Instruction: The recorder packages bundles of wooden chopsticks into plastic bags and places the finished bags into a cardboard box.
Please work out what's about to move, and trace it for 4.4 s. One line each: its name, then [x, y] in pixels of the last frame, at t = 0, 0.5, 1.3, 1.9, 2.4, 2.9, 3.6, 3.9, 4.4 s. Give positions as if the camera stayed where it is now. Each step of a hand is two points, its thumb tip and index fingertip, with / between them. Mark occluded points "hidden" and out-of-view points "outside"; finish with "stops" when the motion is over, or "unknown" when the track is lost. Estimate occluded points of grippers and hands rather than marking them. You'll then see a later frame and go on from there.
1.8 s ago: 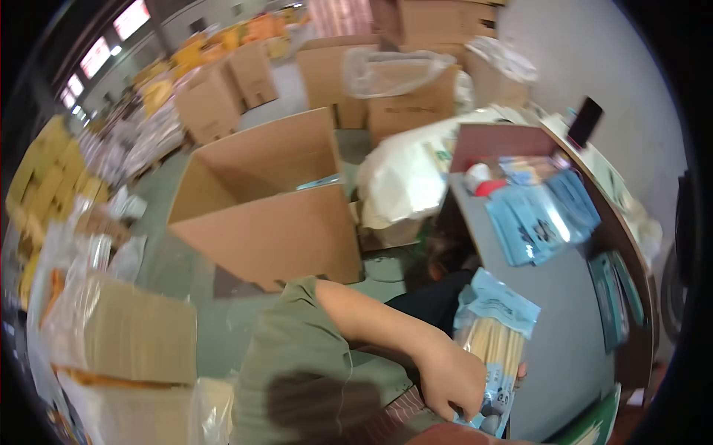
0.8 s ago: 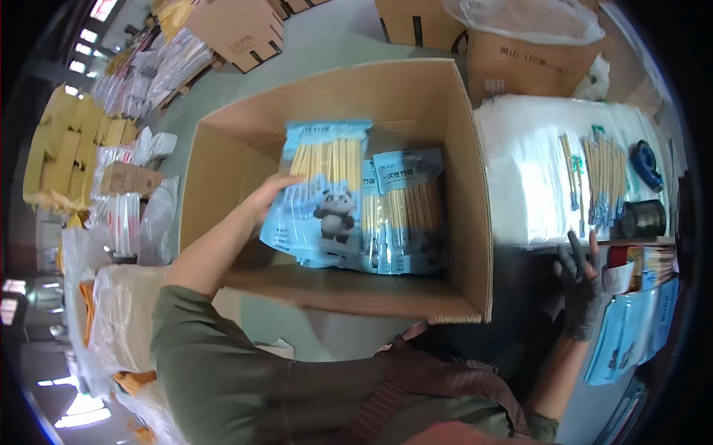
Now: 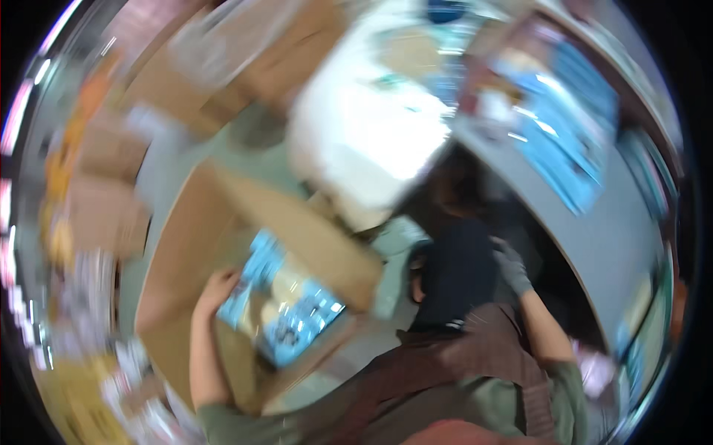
bundle of wrapped chopsticks: hidden [630, 304] [630, 304] [621, 247] [617, 234] [611, 239] stops
single wrapped chopstick pair: hidden hidden hidden hidden hidden hidden [634, 358] [627, 364] [617, 368]
left hand: [238, 277]/[241, 278] [521, 319]/[541, 293] [611, 295]/[618, 260] [606, 242]/[617, 210] [608, 231]/[611, 212] [640, 267]/[644, 245] [642, 358]/[637, 359] [622, 368]/[618, 367] [615, 372]/[609, 371]
right hand: [495, 253]/[492, 236] [563, 330]/[560, 321] [588, 355]/[598, 353] [595, 291]/[610, 276] [628, 385]/[632, 385] [632, 391]/[630, 395] [614, 375]/[613, 366] [638, 374]/[637, 365] unknown

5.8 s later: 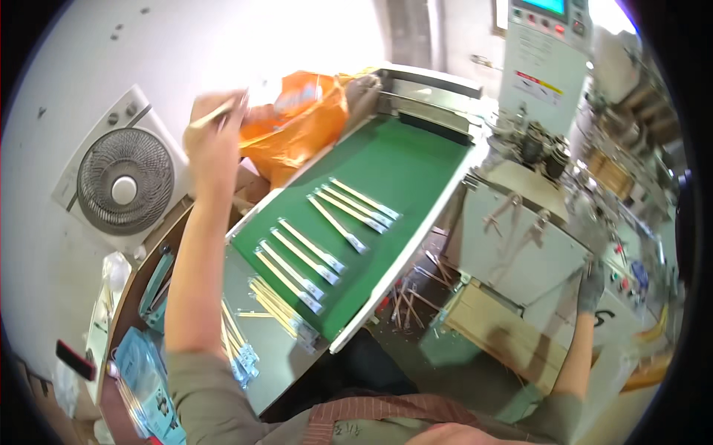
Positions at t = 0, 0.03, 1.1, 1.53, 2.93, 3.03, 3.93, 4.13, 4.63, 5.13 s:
bundle of wrapped chopsticks: [236, 347] [236, 347] [236, 347] [236, 347] [192, 342] [207, 350] [247, 423] [247, 428] [250, 426] [267, 423]
blue panda plastic bag: [148, 384] [148, 384] [148, 384] [148, 384] [148, 384] [148, 384] [148, 384] [152, 394] [151, 394] [211, 375]
small bunch of wrapped chopsticks: [283, 314] [283, 314] [260, 316] [263, 305] hidden hidden hidden hidden hidden hidden
left hand: [240, 104]/[240, 102] [239, 91]/[239, 89] [140, 414]/[136, 413] [139, 406]/[134, 410] [210, 369]/[161, 332] [222, 369]/[180, 334] [214, 417]/[216, 414] [166, 418]/[164, 420] [144, 413]/[142, 411] [233, 391]/[232, 387]
right hand: [588, 264]/[593, 254] [581, 268]/[585, 257] [283, 352]/[263, 325] [275, 321]/[261, 297] [184, 367]/[175, 310] [193, 370]/[182, 311] [217, 399]/[222, 401] [214, 402]/[220, 405] [219, 400]/[225, 401] [225, 397]/[231, 402]

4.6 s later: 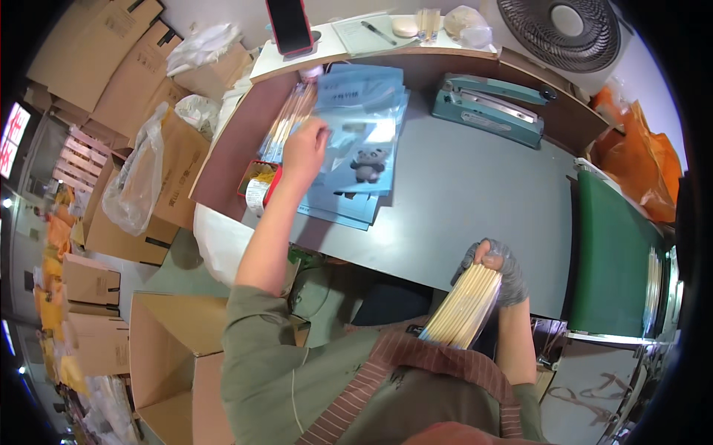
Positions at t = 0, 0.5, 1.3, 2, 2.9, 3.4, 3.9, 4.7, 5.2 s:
bundle of wrapped chopsticks: [463, 304] [462, 309] [475, 258] [507, 246] [459, 187] stops
blue panda plastic bag: [356, 131] [458, 205] [492, 204] [524, 202] [457, 194] stops
left hand: [333, 140]/[334, 136] [458, 242]/[459, 237] [443, 252]/[451, 234] [509, 110]/[511, 108] [314, 187]/[315, 173] [434, 263]/[450, 244] [249, 234]/[238, 229] [254, 180]/[232, 195] [245, 192]/[238, 194]
right hand: [490, 260]/[480, 261] [477, 254]/[465, 258] [500, 268]/[512, 265] [627, 175]/[615, 168] [547, 351]/[551, 344] [624, 334]/[627, 329] [625, 252]/[627, 258] [618, 192]/[622, 177] [577, 159]/[579, 135]

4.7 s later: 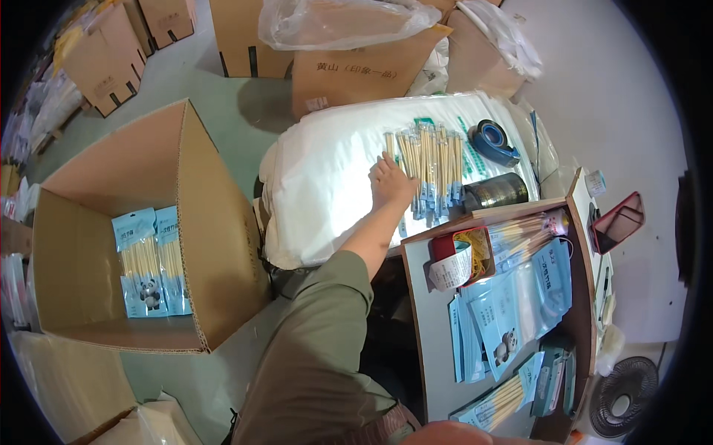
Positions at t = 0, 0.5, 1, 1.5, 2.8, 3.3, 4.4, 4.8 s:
handful of chopsticks: [393, 167] [388, 158] [370, 273] [395, 434] outside outside outside outside
left hand: [413, 176]/[382, 154] [391, 168]/[385, 159] [394, 262]/[394, 261] [407, 418]/[411, 420] outside outside outside outside
right hand: outside outside outside [424, 428]/[416, 417] outside outside/[378, 444] outside outside

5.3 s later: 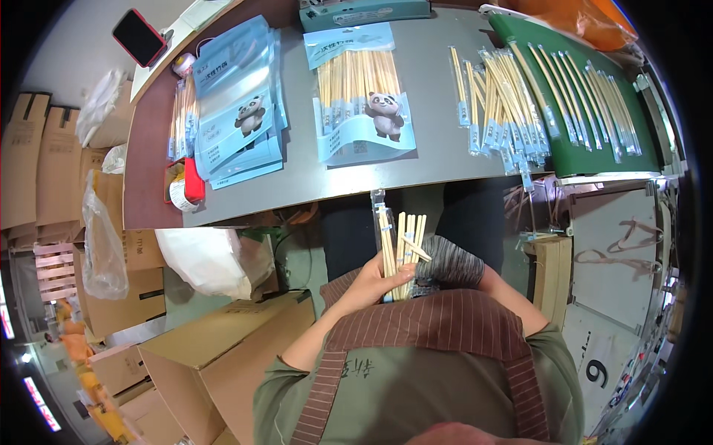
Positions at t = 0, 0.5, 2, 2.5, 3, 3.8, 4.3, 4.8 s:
handful of chopsticks: [399, 247] [409, 240] [532, 155] [397, 244] [397, 240] [383, 250] [404, 230] [517, 198]
empty clear chopstick wrappers: [414, 289] [421, 276] [423, 251] [423, 273] [420, 283] [409, 284] [411, 282] [397, 266]
left hand: [409, 275]/[409, 252] [411, 272]/[417, 251] [411, 261]/[409, 272] [414, 278]/[415, 282] [407, 273]/[413, 278] [393, 283]/[405, 265] [405, 265]/[412, 281] [392, 270]/[400, 283]
right hand: [405, 269]/[404, 264] [410, 211]/[405, 211] [580, 98]/[567, 122] [393, 254]/[405, 248] [380, 239]/[381, 234] [367, 273]/[372, 263] [389, 214]/[388, 215] [540, 146]/[530, 154]

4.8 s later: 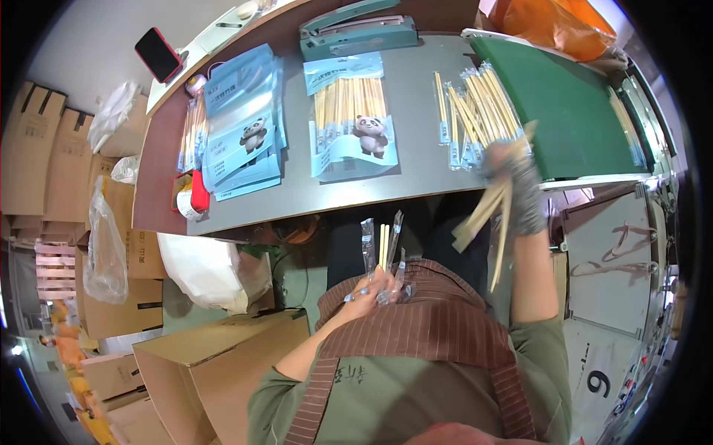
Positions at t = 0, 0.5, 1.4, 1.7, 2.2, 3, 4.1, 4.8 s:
handful of chopsticks: [496, 200] [462, 201] [579, 344] [648, 351] hidden hidden hidden hidden
empty clear chopstick wrappers: [387, 273] [396, 267] [526, 8] hidden hidden hidden hidden hidden
bundle of wrapped chopsticks: [481, 115] [481, 115] [481, 115] [481, 115] [481, 115] [481, 115] [450, 101] [452, 87]
left hand: [382, 276]/[389, 290] [379, 273]/[380, 285] [534, 15]/[524, 2] [592, 27]/[590, 22] [583, 125]/[564, 102] [543, 130]/[535, 108] [458, 86]/[421, 80] [464, 131]/[438, 60]
right hand: [513, 149]/[507, 159] [460, 165]/[462, 158] [603, 331]/[592, 339] unknown

